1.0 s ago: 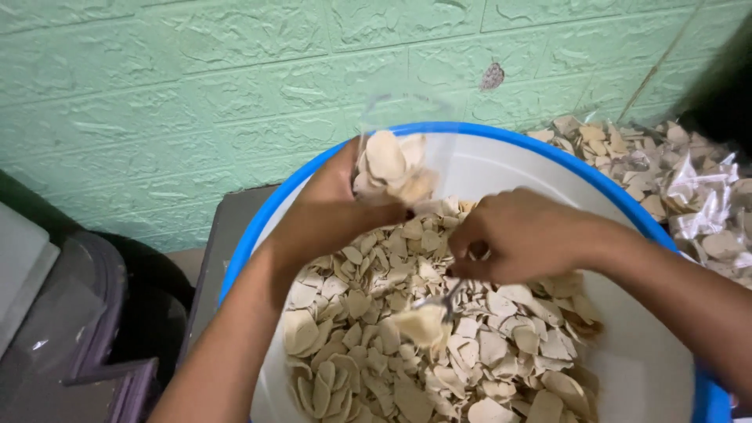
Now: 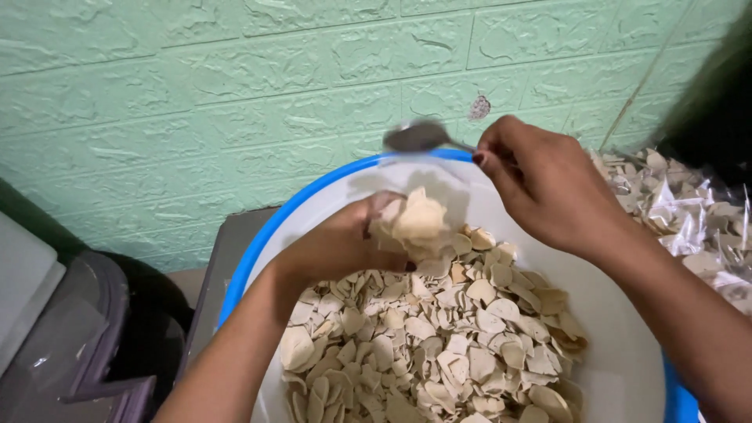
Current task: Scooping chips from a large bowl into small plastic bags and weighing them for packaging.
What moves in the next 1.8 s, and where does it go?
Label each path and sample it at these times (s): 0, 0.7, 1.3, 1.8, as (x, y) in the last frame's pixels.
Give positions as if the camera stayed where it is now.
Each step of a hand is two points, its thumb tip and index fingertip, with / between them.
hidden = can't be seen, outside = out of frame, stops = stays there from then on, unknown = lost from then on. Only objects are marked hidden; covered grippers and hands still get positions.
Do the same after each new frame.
metal spoon: (447, 140) (443, 144) outside (663, 249)
small clear plastic bag of chips: (418, 219) (412, 201) (714, 168) (647, 297)
left hand: (407, 268)/(416, 209) (436, 239)/(424, 187) (391, 227)/(400, 168) (361, 236)/(372, 179)
right hand: (482, 159)/(484, 161) (437, 193)/(436, 186) outside (672, 277)/(662, 283)

